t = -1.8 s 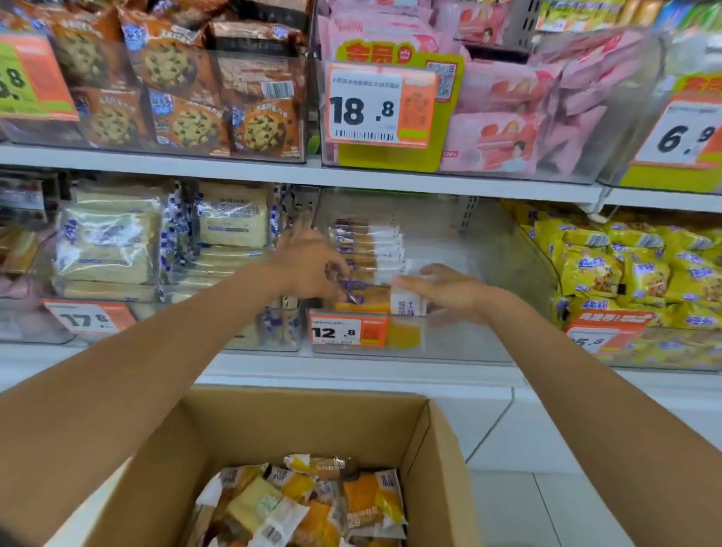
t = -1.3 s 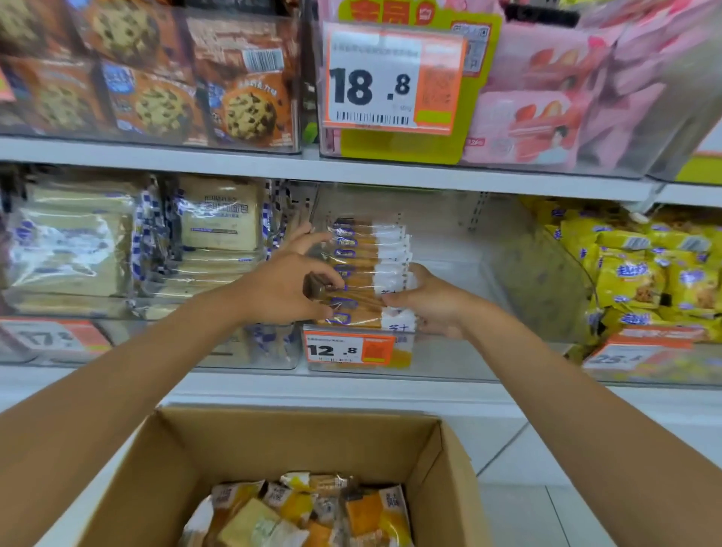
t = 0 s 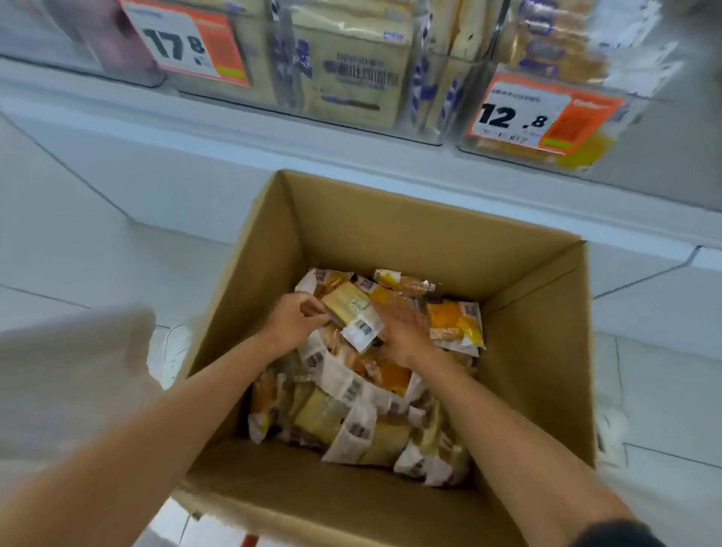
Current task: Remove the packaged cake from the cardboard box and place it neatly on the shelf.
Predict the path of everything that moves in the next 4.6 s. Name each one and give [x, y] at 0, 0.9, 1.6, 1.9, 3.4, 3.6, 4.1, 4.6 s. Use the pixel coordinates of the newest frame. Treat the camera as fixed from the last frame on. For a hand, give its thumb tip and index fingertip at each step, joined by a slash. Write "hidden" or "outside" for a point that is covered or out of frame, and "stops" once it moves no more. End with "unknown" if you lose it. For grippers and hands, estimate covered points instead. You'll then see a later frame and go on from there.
orange packaged cakes: hidden [326, 296] [338, 288] [365, 279] outside outside outside [678, 10]
left hand: [326, 318]/[324, 315] [328, 308]/[323, 295] [338, 271]/[341, 276] [381, 289]/[374, 276] [706, 74]/outside outside [628, 32]/outside [660, 17]/outside
right hand: [384, 348]/[373, 303] [381, 373]/[378, 361] [416, 273]/[422, 290] [397, 290]/[400, 262] [691, 121]/outside outside [666, 43]/outside [657, 7]/outside

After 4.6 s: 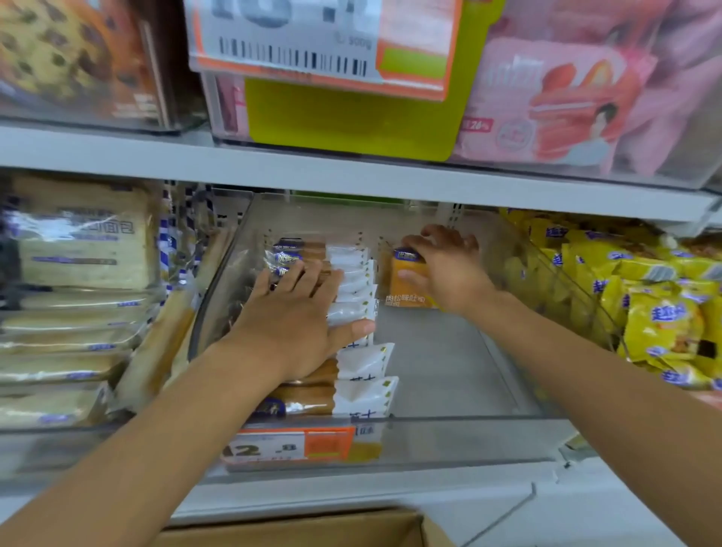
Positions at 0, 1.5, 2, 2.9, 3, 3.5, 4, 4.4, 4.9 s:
left hand: [373, 322]/[344, 264] [370, 315]/[338, 264] outside outside outside outside outside outside outside
right hand: [400, 275]/[407, 245] [398, 291]/[415, 229] outside outside outside outside outside outside outside/[237, 525]

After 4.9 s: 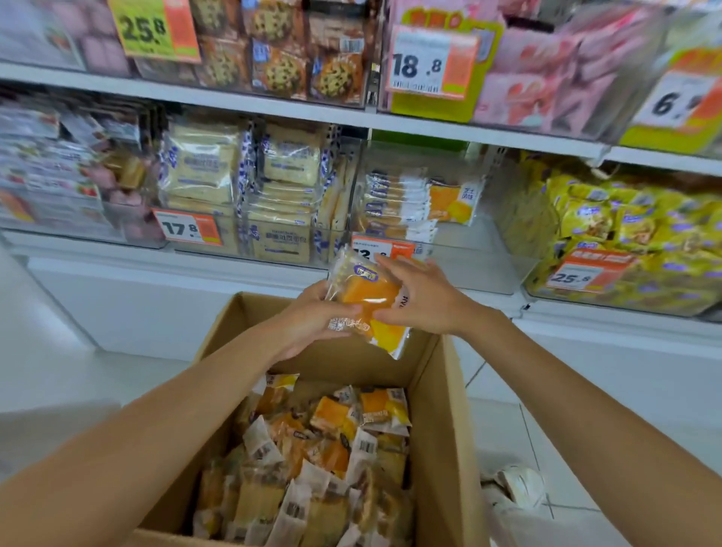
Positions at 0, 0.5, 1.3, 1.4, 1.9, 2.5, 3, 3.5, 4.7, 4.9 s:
orange packaged cakes: [370, 300] [476, 188] [452, 212] [448, 208] [451, 212] [445, 212] [453, 203] stops
orange packaged cakes: [385, 408] [385, 408] [385, 408] [385, 408] [385, 408] [385, 408] [385, 408] [378, 402] [293, 395] [268, 401]
left hand: [366, 313]/[363, 288] [425, 218]/[416, 181] [424, 222]/[411, 199] [424, 222]/[411, 199] [424, 220]/[412, 199] [424, 221]/[412, 199] [409, 215]/[404, 212] [302, 384]/[297, 389] [292, 387]/[286, 383] [270, 391]/[264, 384]
right hand: [368, 311]/[374, 254] [479, 212]/[500, 175] [444, 230]/[459, 179] [437, 227]/[447, 178] [445, 220]/[455, 178] [435, 223]/[446, 179] [435, 220]/[441, 208] [361, 404]/[363, 393] [333, 384]/[339, 372] [338, 411]/[340, 397]

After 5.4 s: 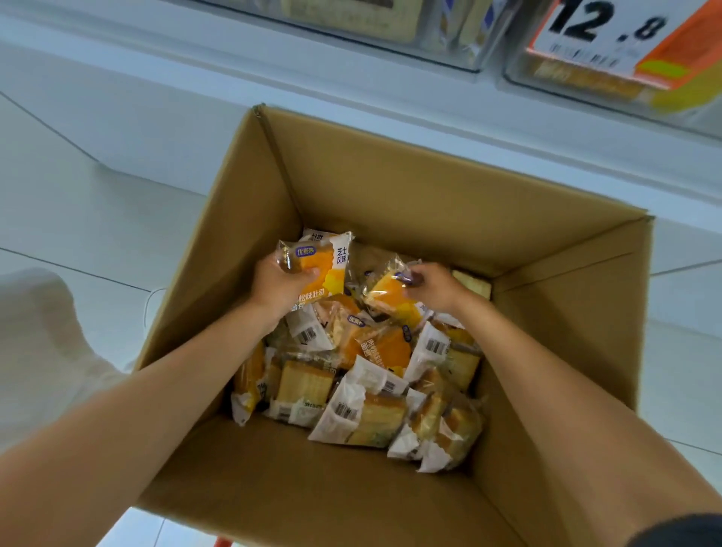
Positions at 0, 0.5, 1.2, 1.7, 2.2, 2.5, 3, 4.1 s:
orange packaged cakes: [316, 268] [426, 258] outside outside outside outside outside outside
left hand: [319, 271]/[311, 256] [430, 223]/[417, 238] outside outside outside outside [490, 200]/[470, 188] [365, 276]/[328, 252]
right hand: [404, 295]/[405, 294] [439, 260]/[444, 175] unknown

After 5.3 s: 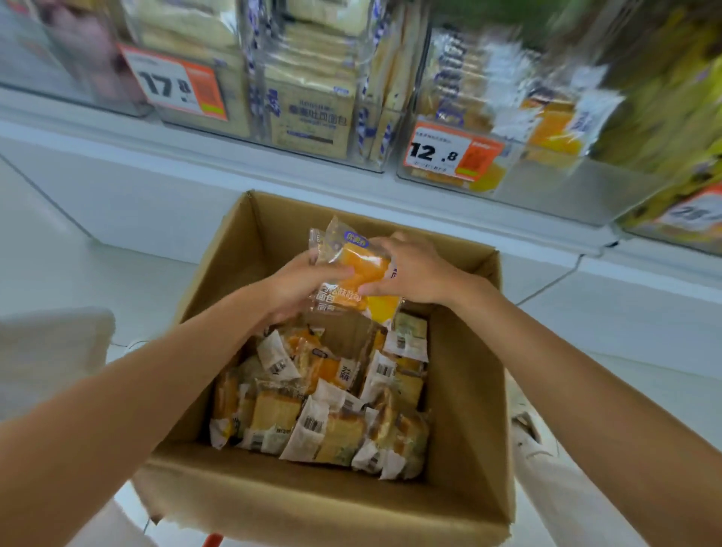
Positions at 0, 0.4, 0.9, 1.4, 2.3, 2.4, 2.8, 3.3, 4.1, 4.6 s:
orange packaged cakes: [357, 274] [564, 112] [539, 143] [535, 139] [559, 137] stops
orange packaged cakes: [331, 372] [331, 372] [331, 372] [331, 372] [331, 372] [331, 372] [331, 372] [329, 358] [284, 335] [321, 295]
left hand: [355, 276]/[360, 267] [578, 131]/[579, 74] [537, 137]/[543, 113] [525, 136]/[547, 85] [465, 159]/[457, 163] [416, 214]/[409, 218] [307, 323]/[305, 324] [310, 338]/[297, 315] [283, 328]/[280, 322] [343, 291]/[331, 292]
right hand: [355, 290]/[367, 239] [563, 147]/[606, 105] [544, 169]/[564, 103] [539, 173]/[564, 87] [487, 187]/[495, 170] [440, 238]/[446, 218] [355, 357]/[357, 350] [337, 355]/[338, 347] [335, 384]/[348, 391] [345, 299]/[328, 296]

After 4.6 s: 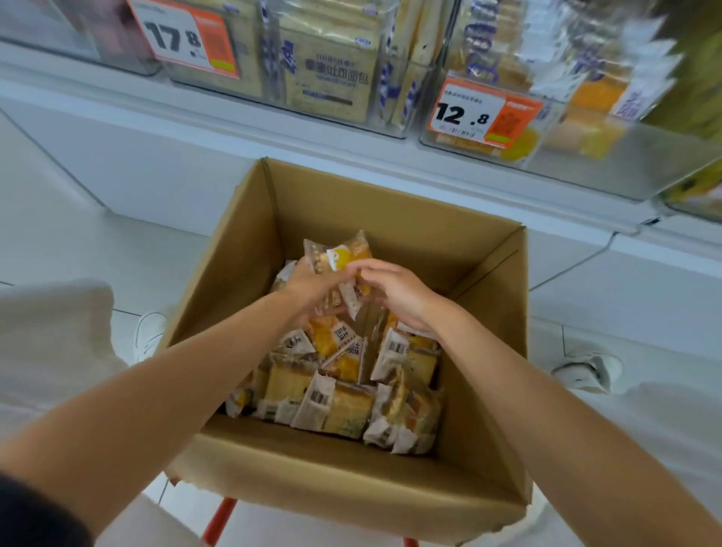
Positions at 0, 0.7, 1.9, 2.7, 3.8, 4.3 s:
orange packaged cakes: [337, 268] [420, 231] [652, 96] [605, 134] hidden hidden
left hand: [360, 265]/[347, 266] [395, 221]/[403, 230] [608, 114]/[633, 76] [616, 89]/[603, 51] [289, 312]/[288, 304] [303, 308]/[296, 299]
right hand: [361, 273]/[344, 269] [440, 234]/[466, 168] [636, 126]/[663, 67] [635, 73]/[664, 41] [335, 335]/[333, 337] [330, 336]/[332, 332]

